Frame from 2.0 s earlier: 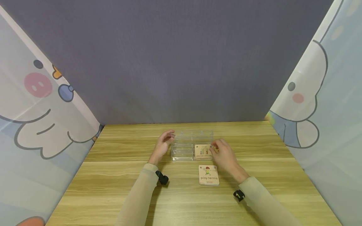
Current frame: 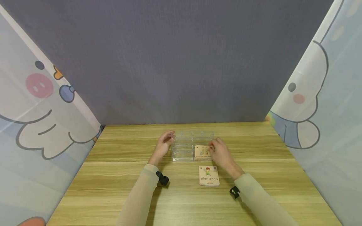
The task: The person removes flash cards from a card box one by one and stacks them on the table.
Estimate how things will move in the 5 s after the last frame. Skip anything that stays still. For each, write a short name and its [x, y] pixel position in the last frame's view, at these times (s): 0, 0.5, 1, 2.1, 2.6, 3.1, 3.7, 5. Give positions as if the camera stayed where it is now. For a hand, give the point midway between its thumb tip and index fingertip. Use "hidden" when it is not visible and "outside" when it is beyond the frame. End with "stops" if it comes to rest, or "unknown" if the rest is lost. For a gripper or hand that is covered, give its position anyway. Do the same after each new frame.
right hand: [209, 150] [210, 150] [211, 149] [212, 146] [213, 144] [212, 144] [212, 145] [214, 149]

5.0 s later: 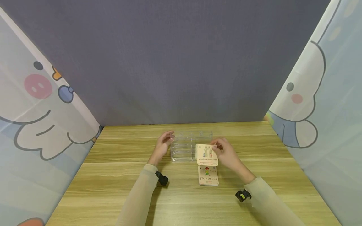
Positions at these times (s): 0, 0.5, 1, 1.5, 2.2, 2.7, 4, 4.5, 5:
peach 'play hide and seek' flash card: [207, 155] [208, 158] [209, 160] [209, 163] [209, 167] [209, 170] [209, 173] stops
right hand: [213, 148] [213, 151] [214, 154] [215, 157] [215, 161] [214, 164] [213, 168] stops

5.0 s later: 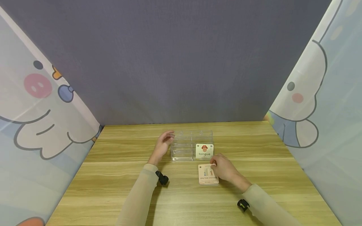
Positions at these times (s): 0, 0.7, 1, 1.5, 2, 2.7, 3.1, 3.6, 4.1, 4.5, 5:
right hand: [212, 169] [212, 171] [212, 171] [214, 165] [213, 161] [213, 155] [212, 151] [212, 149] [211, 149] stops

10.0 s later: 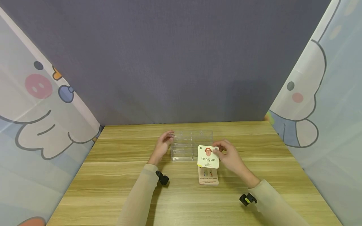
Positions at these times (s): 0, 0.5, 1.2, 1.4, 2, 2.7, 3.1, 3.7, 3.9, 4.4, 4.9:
pale green 'tongue' flash card: [208, 157] [209, 159] [209, 165] [210, 165] [210, 168] [209, 170] [209, 172] stops
right hand: [214, 151] [214, 154] [215, 159] [215, 160] [214, 164] [213, 165] [212, 166] [212, 167] stops

